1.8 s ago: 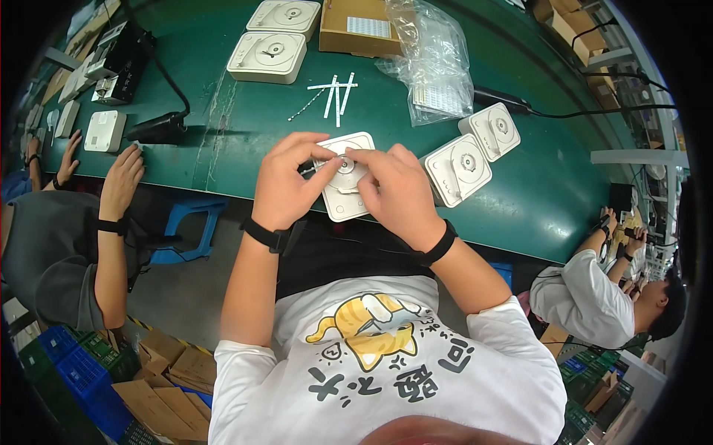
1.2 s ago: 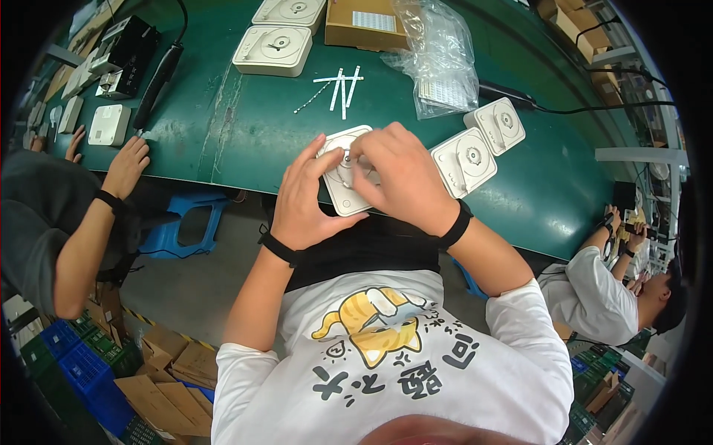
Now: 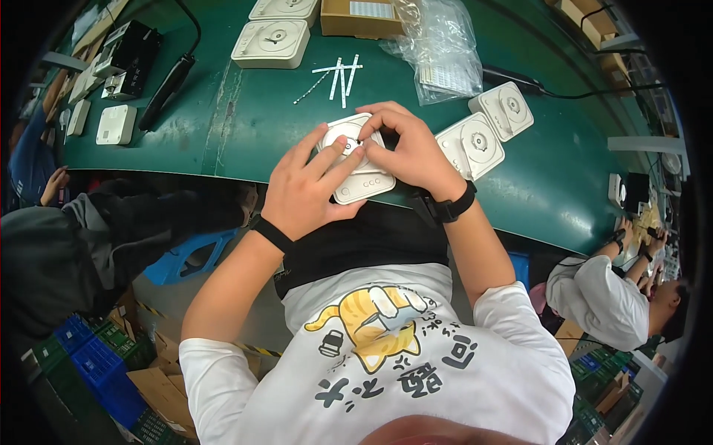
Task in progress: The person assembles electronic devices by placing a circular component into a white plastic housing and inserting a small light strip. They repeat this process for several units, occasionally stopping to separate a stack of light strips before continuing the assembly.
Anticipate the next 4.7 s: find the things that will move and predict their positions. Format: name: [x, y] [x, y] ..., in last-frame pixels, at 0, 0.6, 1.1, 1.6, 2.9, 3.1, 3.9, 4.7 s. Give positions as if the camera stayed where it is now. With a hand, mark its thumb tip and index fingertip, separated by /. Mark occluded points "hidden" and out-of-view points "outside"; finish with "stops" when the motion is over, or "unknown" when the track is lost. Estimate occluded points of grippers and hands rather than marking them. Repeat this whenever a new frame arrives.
white square CD-player-style device: [356, 159] [345, 159] [336, 170] [354, 168] [490, 152] stops
white square CD-player-style device: [271, 42] [271, 42] [271, 42] [271, 42] [302, 156] [302, 155] [312, 150] [307, 146]
thin white LED light strip: [352, 75] [352, 75] [352, 75] [352, 75] [368, 79] [366, 87] [355, 143] [332, 146]
left hand: [354, 197]/[360, 150] [347, 165]/[341, 164] [339, 161]/[328, 130] [351, 196]/[343, 161] [315, 175]/[293, 145] [311, 170]/[289, 151] [315, 151]/[315, 128] [320, 150]/[313, 136]
right hand: [368, 152]/[368, 140] [362, 161]/[371, 149] [359, 160]/[371, 151] [350, 180]/[357, 151] [356, 55]/[372, 58] [356, 61]/[371, 62] [339, 150]/[340, 139] [340, 146]/[339, 139]

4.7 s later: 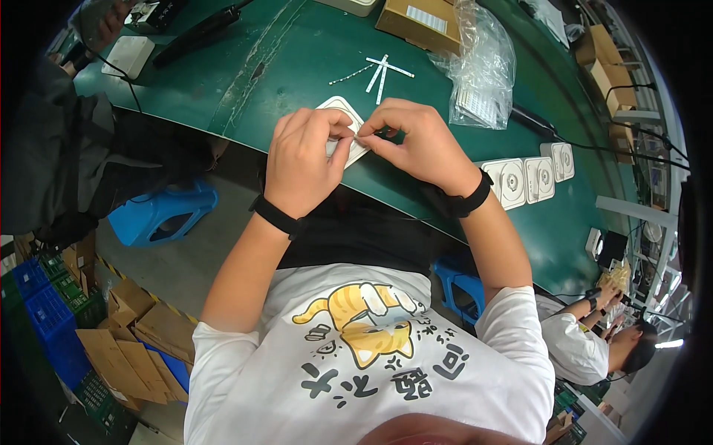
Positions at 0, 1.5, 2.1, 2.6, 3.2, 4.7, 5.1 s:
white square CD-player-style device: [336, 131] [339, 130] [341, 131] [337, 131] [378, 144] stops
thin white LED light strip: [361, 138] [352, 138] [355, 136] [354, 136] [402, 121] [405, 103] [386, 115]
left hand: [344, 139]/[344, 122] [342, 140]/[345, 136] [343, 142]/[344, 136] [343, 138]/[343, 133] [366, 149]/[366, 115] [382, 149]/[380, 124] [376, 126]/[374, 118]
right hand: [365, 140]/[366, 132] [356, 150]/[362, 143] [363, 141]/[367, 134] [360, 141]/[359, 132] [377, 128]/[387, 115] [389, 139]/[412, 98] [391, 138]/[391, 111]

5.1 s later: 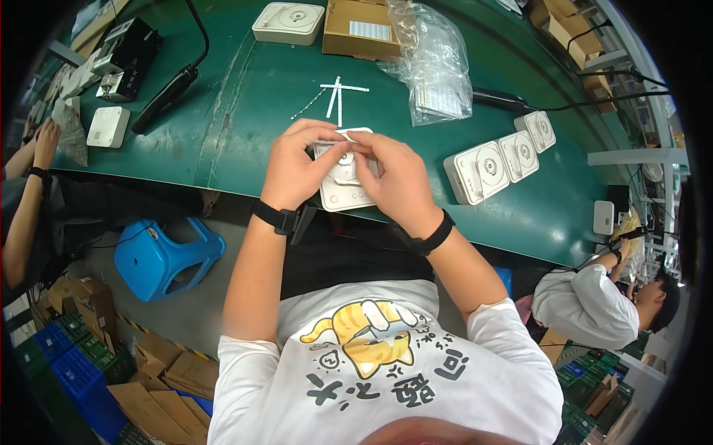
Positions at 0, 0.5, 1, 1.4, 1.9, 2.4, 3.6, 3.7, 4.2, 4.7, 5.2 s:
white square CD-player-style device: [346, 169] [344, 172] [344, 173] [344, 175] [347, 174] [347, 176] [324, 167] [323, 168] [332, 180] [420, 173] [468, 156]
white square CD-player-style device: [289, 22] [289, 22] [289, 22] [289, 22] [289, 22] [289, 22] [289, 22] [289, 22] [289, 22] [283, 24] [244, 102]
left hand: [344, 148]/[340, 141] [338, 189]/[326, 172] [353, 213]/[333, 154] [354, 212]/[330, 152] [348, 214]/[334, 153] [347, 213]/[342, 172] [321, 180]/[320, 176] [322, 180]/[319, 175] [325, 180]/[318, 147] [268, 58]/[267, 29] [260, 110]/[241, 76]
right hand: [359, 156]/[352, 131] [361, 169]/[341, 155] [358, 169]/[342, 158] [347, 176]/[347, 163] [358, 175]/[360, 168] [355, 168]/[356, 160] [345, 172]/[355, 165] [344, 173]/[354, 165] [326, 222]/[322, 176] [401, 198]/[426, 159] [366, 147]/[368, 130]

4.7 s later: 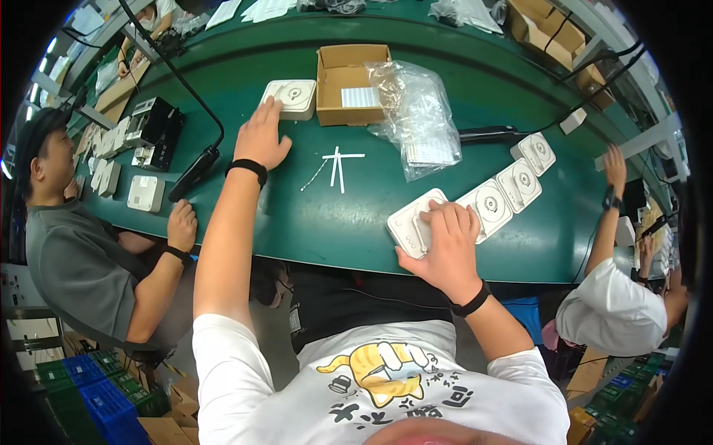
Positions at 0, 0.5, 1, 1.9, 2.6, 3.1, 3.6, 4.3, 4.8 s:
white square CD-player-style device: [422, 224] [462, 200] stops
white square CD-player-style device: [289, 99] [264, 174] [326, 224] stops
thin white LED light strip: [343, 156] [343, 156] [348, 148] [350, 182] [346, 195] [361, 212] [356, 215] [345, 217] [351, 209]
left hand: [282, 130]/[276, 104] [280, 179]/[259, 150] [334, 244]/[324, 216] [329, 228]/[323, 225] [328, 231]/[326, 226] [333, 230]/[330, 225] stops
right hand: [408, 248]/[426, 210] [371, 206]/[370, 191] [366, 164]/[371, 155] [341, 209]/[339, 206] [343, 213]/[345, 211] [346, 215]/[350, 210] [353, 222]/[350, 217] [348, 223]/[347, 215] [346, 220]/[347, 213]

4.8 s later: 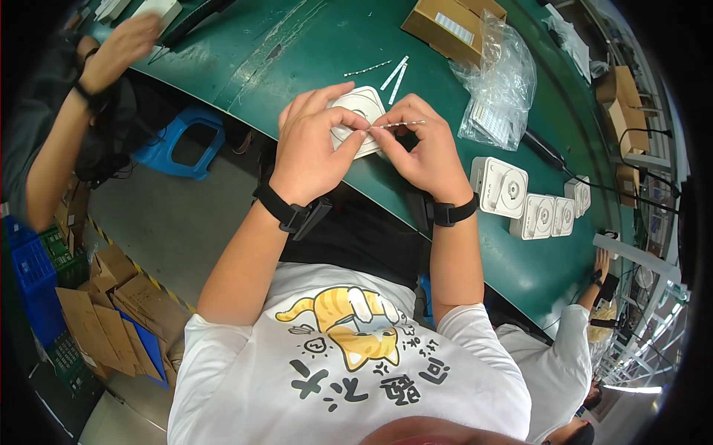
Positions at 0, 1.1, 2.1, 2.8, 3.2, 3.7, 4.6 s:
white square CD-player-style device: [358, 122] [356, 122] [360, 123] [362, 123] [369, 130] [384, 150] [381, 151]
thin white LED light strip: [398, 125] [387, 118] [382, 122] [381, 126] [389, 140] [400, 108] [380, 124]
left hand: [357, 134]/[359, 128] [344, 133]/[349, 118] [344, 131]/[350, 120] [346, 132]/[351, 121] [365, 153]/[364, 131] [374, 144]/[373, 105] [365, 124]/[353, 119]
right hand: [374, 134]/[379, 128] [373, 129]/[375, 124] [377, 132]/[376, 123] [374, 133]/[375, 125] [383, 146]/[390, 141] [399, 142]/[404, 138] [401, 158]/[397, 136]

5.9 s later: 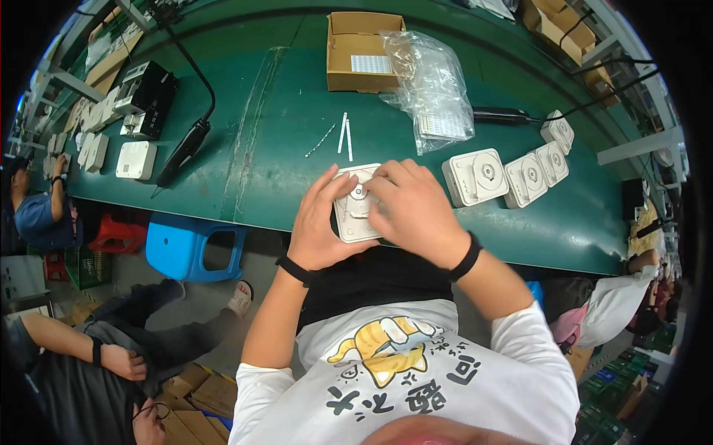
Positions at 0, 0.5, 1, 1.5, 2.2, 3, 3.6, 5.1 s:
white square CD-player-style device: [362, 202] [363, 201] [365, 201] [361, 202] [355, 203] [328, 195] [324, 199] [347, 207]
left hand: [367, 234]/[351, 177] [368, 228]/[342, 171] [376, 238]/[354, 180] [365, 238]/[356, 198] [353, 242]/[355, 199] [327, 212]/[326, 196] [321, 200]/[319, 179] [347, 206]/[332, 177]
right hand: [373, 210]/[375, 200] [348, 215]/[355, 214] [378, 197]/[382, 189] [369, 200]/[370, 187] [361, 197]/[365, 184] [358, 192]/[371, 191] [356, 190]/[368, 191] [358, 245]/[339, 210]

